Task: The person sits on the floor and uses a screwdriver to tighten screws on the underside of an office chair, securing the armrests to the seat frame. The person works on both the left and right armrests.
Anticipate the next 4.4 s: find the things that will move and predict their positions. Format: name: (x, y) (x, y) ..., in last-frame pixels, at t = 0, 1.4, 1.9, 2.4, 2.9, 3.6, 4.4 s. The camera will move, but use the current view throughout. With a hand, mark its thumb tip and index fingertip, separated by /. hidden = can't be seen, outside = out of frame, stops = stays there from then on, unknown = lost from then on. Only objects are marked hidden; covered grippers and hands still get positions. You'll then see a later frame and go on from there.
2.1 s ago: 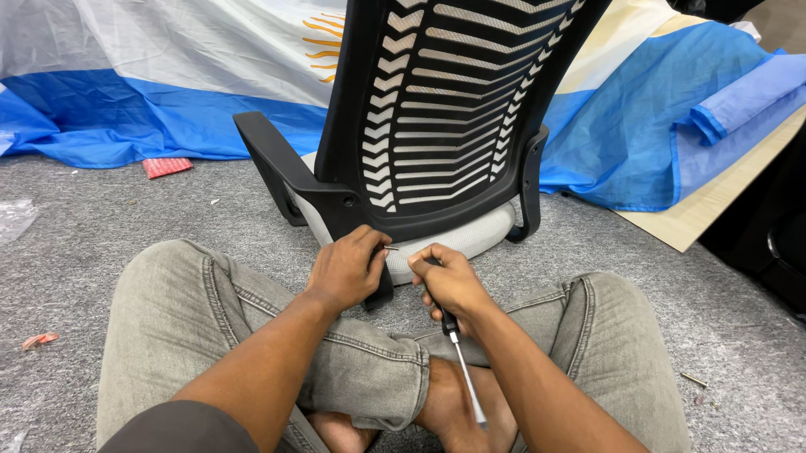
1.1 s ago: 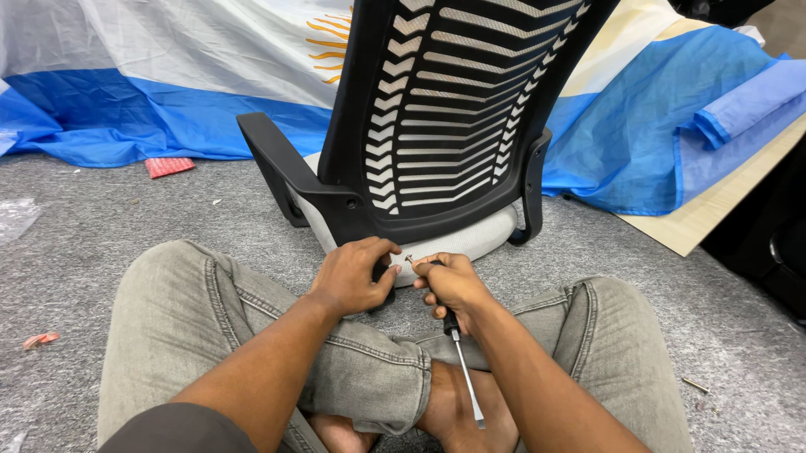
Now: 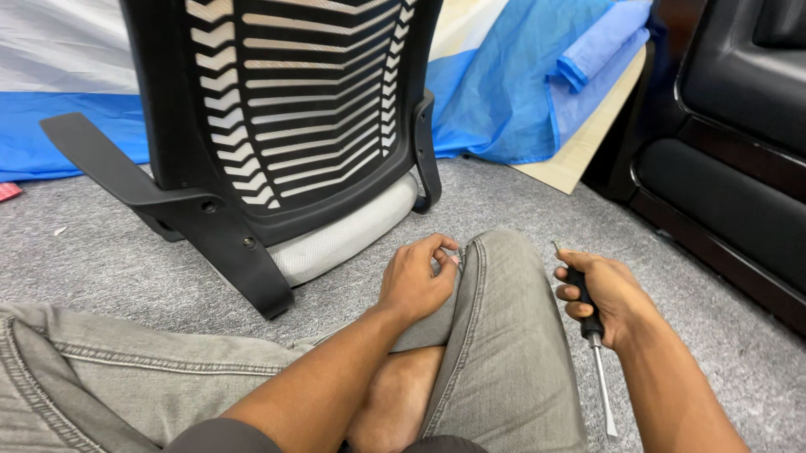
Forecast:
black-handled screwdriver: (592, 332) (601, 306) (427, 272) (324, 264) (325, 279) (304, 286) (297, 285)
left hand: (451, 260)/(455, 249) (381, 260)/(389, 246) (229, 244)/(169, 231) (260, 251)/(236, 240) (267, 253)/(233, 242) (265, 253)/(234, 242) (261, 249)/(239, 240)
right hand: (565, 253)/(561, 264) (624, 253)/(610, 259) (474, 223)/(465, 246) (384, 269)/(354, 274) (365, 274)/(357, 286) (322, 296)/(312, 299) (320, 291)/(312, 314)

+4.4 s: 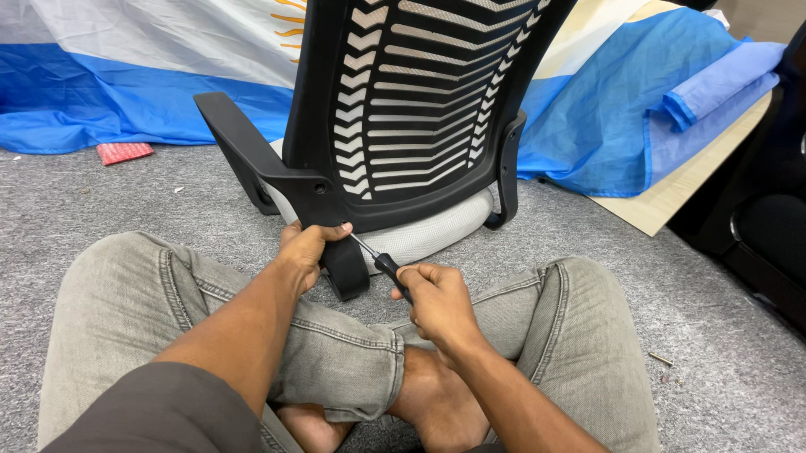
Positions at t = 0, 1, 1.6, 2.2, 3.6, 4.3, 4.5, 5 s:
right hand: (403, 271)/(394, 291) (395, 272)/(397, 262) (392, 273)/(395, 259) (406, 254)/(397, 260) (405, 250)/(393, 249) (397, 275)/(388, 256) (394, 271)/(386, 267) (405, 280)/(395, 247)

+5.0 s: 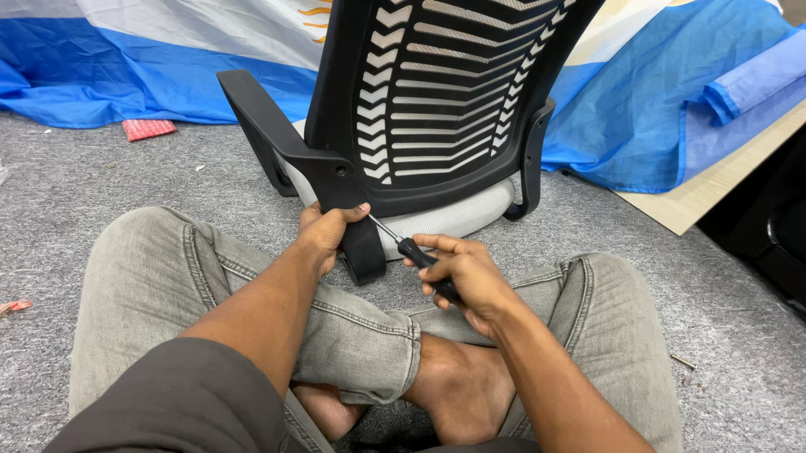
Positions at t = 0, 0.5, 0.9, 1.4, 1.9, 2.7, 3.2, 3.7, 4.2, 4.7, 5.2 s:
right hand: (424, 270)/(414, 237) (408, 265)/(400, 233) (434, 260)/(424, 245) (420, 280)/(414, 248) (415, 284)/(405, 240) (417, 282)/(413, 241) (430, 285)/(418, 247) (413, 273)/(401, 259) (421, 254)/(402, 244) (427, 254)/(409, 237) (427, 259)/(411, 238)

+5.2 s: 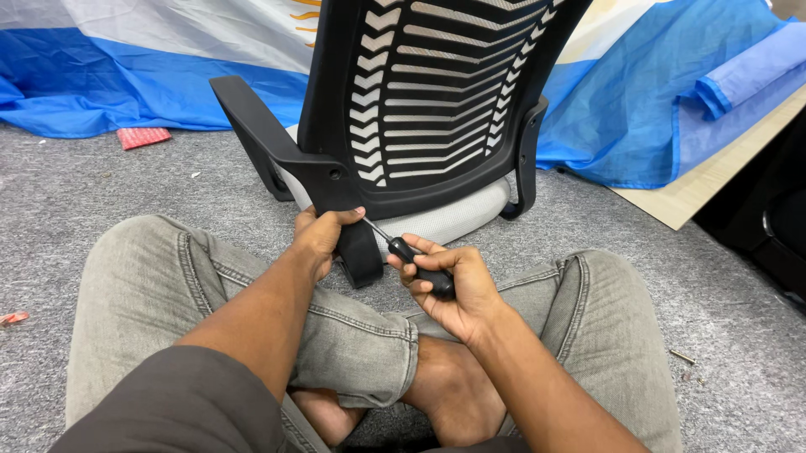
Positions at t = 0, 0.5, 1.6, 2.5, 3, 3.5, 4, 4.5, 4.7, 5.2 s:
right hand: (420, 260)/(404, 239) (413, 257)/(406, 237) (413, 255)/(401, 238) (400, 276)/(401, 242) (395, 284)/(394, 238) (421, 295)/(403, 242) (412, 282)/(401, 243) (411, 282)/(405, 251) (400, 282)/(399, 254) (404, 282)/(396, 242)

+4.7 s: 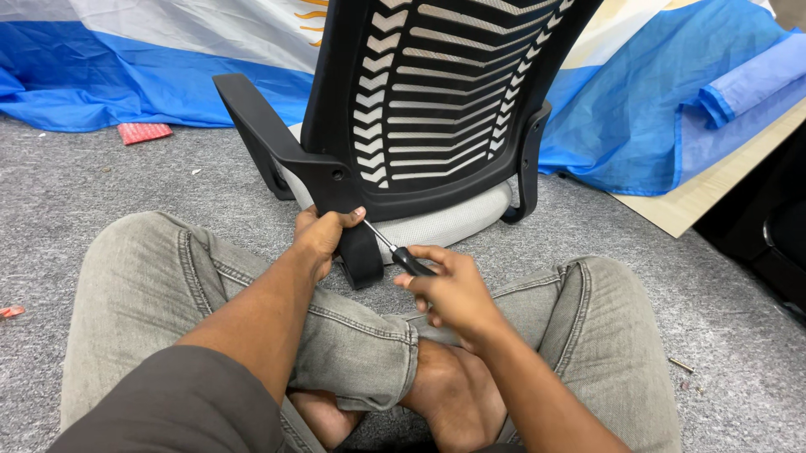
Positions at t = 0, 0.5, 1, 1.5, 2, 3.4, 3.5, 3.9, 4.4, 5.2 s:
right hand: (404, 285)/(403, 257) (407, 286)/(400, 245) (394, 279)/(399, 239) (409, 287)/(405, 246) (417, 287)/(401, 241) (420, 270)/(408, 250) (414, 284)/(405, 256) (422, 268)/(405, 246) (404, 295)/(407, 268) (415, 287)/(409, 257)

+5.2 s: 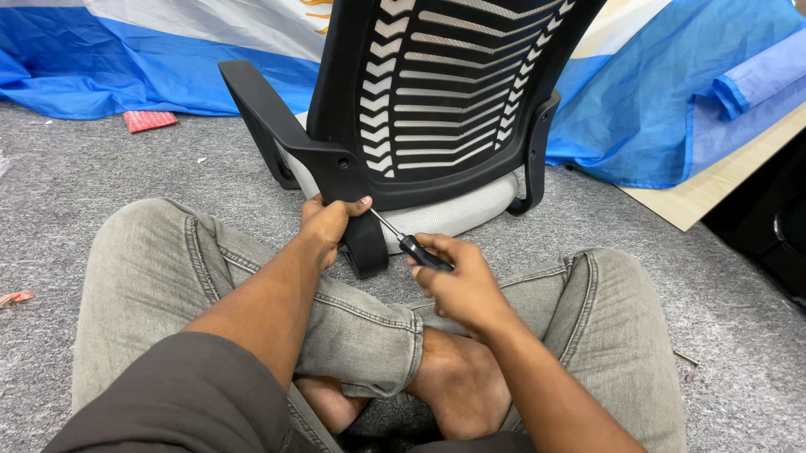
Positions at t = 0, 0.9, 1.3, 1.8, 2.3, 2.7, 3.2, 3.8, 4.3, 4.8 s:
right hand: (422, 278)/(416, 249) (439, 241)/(414, 241) (418, 280)/(413, 239) (412, 281)/(409, 238) (416, 275)/(408, 232) (410, 269)/(403, 230) (401, 273)/(403, 245) (404, 273)/(406, 240) (405, 281)/(402, 239) (413, 280)/(403, 233)

